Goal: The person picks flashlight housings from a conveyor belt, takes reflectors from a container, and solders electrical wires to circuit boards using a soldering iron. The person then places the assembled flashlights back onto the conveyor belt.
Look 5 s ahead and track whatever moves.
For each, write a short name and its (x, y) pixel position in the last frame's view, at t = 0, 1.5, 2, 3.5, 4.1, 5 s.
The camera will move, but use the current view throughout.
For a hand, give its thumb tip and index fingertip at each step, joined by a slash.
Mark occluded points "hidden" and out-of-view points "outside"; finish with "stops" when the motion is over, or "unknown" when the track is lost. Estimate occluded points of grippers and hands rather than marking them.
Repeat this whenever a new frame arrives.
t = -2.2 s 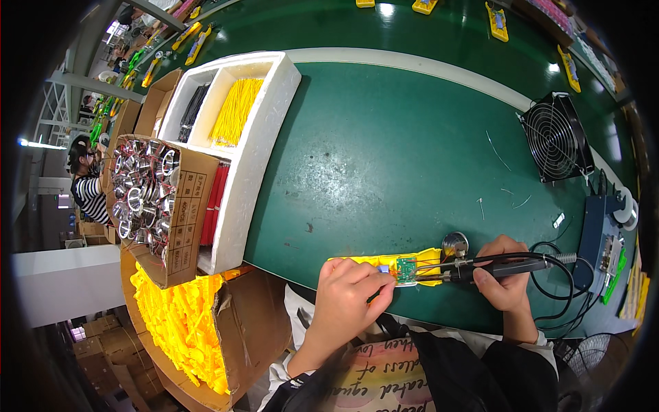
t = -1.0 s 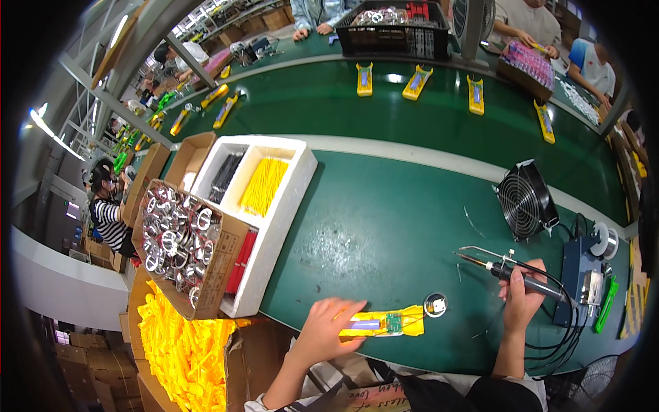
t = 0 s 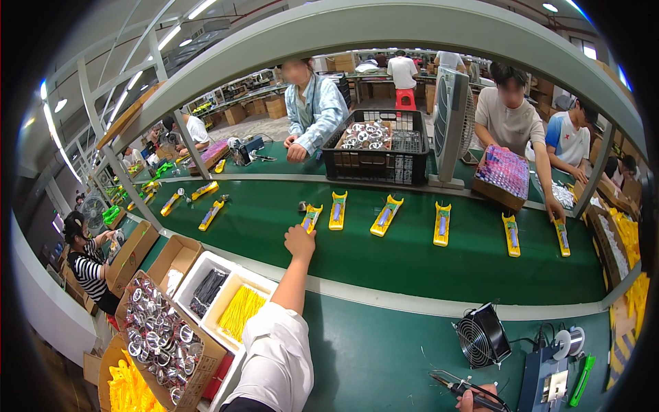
soldering iron: (474, 393) (491, 387) (476, 382) (479, 373) (471, 383) (478, 383)
yellow flashlight housing with wired reflector: (310, 219) (281, 224) stops
yellow flashlight housing with battery and circuit board: (386, 215) (353, 360) (339, 411) stops
silver reflector with red wires: hidden hidden hidden (177, 365) outside outside
left hand: (314, 232)/(301, 231) (334, 377)/(333, 365) (317, 386)/(335, 385) (181, 360)/(177, 356) outside outside
right hand: (467, 391)/(469, 390) (485, 378)/(488, 378) (478, 375)/(479, 372) (474, 368)/(476, 367) (466, 376)/(469, 376) (477, 377)/(480, 375)

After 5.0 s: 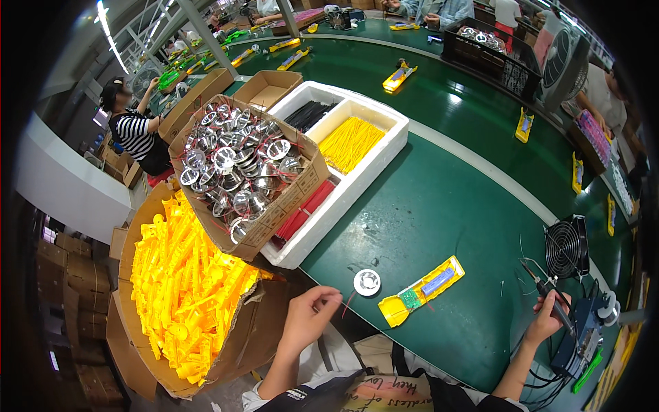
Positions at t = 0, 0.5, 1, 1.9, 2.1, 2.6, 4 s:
soldering iron: (550, 299) (545, 303) (541, 299) (542, 302) (542, 302) (544, 297) (491, 290)
silver reflector with red wires: (367, 282) (381, 291) (372, 304) hidden hidden hidden hidden
left hand: (334, 298)/(333, 294) (354, 304)/(357, 300) (352, 314)/(361, 308) (383, 318)/(387, 312) (388, 315)/(388, 311) (382, 302)/(381, 300) (399, 311)/(395, 309)
right hand: (552, 291)/(553, 292) (543, 293)/(545, 296) (541, 290)/(542, 294) (540, 289)/(543, 294) (541, 290)/(543, 294) (543, 288)/(546, 292) (485, 283)/(491, 287)

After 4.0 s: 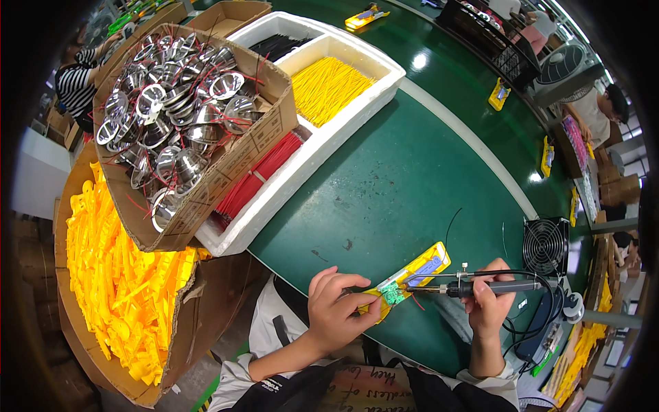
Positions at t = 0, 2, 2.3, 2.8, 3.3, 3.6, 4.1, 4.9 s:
soldering iron: (484, 287) (474, 267) (474, 266) (473, 269) (474, 269) (475, 269) (480, 272) (520, 296)
right hand: (480, 280)/(483, 282) (463, 262)/(466, 265) stops

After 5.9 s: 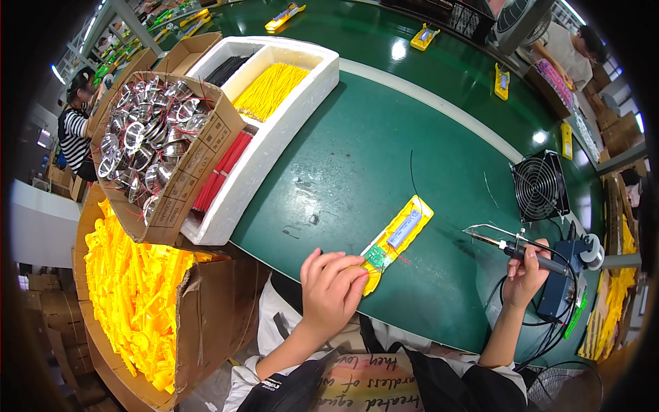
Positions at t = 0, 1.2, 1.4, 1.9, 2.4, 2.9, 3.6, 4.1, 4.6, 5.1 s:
soldering iron: (525, 254) (524, 269) (522, 269) (521, 271) (510, 268) (510, 263) (506, 261) (512, 267) (522, 268) (512, 249)
yellow flashlight housing with battery and circuit board: (393, 242) (394, 243) (395, 243) (399, 240) (388, 238) (399, 226) (390, 226) (395, 232) (401, 238) (399, 240)
left hand: (360, 277)/(358, 273) (361, 273)/(357, 272) (365, 277)/(359, 275) (376, 290)/(373, 288) (359, 285)/(360, 283) (366, 271)/(368, 266) (361, 266)/(362, 259) (369, 274)/(372, 273) (387, 276)/(387, 271) (389, 276)/(388, 267)
right hand: (532, 245)/(531, 249) (530, 260)/(527, 262) (530, 260)/(526, 264) (528, 260)/(526, 263) (507, 258)/(509, 260) (504, 248)/(502, 252) (500, 249)/(499, 252) (511, 256)/(512, 259) (525, 257)/(524, 257) (524, 251)/(522, 252)

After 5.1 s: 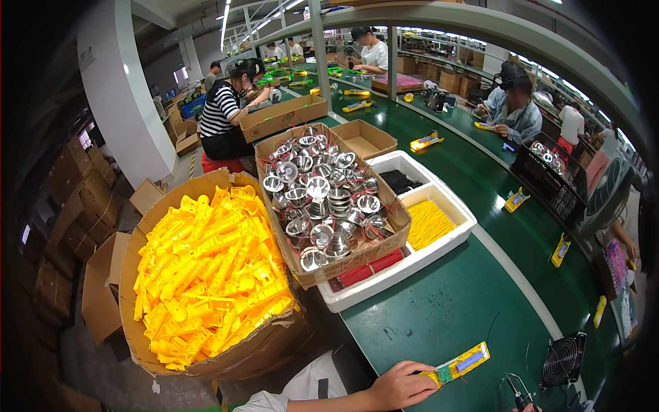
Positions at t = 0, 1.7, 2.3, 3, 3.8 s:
soldering iron: (522, 402) (511, 399) (511, 401) outside outside
left hand: (433, 389)/(437, 383) (428, 384)/(429, 380) (428, 387)/(430, 382) stops
right hand: (530, 404)/(529, 406) (515, 410)/(515, 410) (516, 409)/(516, 411) (542, 410)/(541, 410) outside

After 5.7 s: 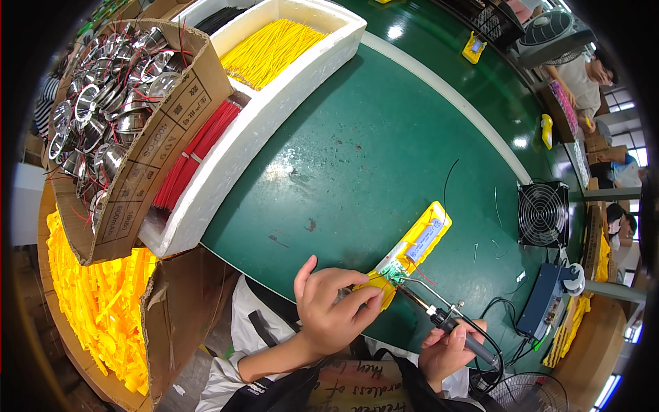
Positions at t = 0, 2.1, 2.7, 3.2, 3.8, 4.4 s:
soldering iron: (453, 329) (453, 333) (451, 333) (450, 332) (453, 335) (526, 323)
right hand: (464, 324)/(460, 328) (461, 330)/(461, 329) (459, 330)/(460, 328) (458, 329)/(460, 330) (463, 331)/(462, 331) (533, 321)/(533, 314)

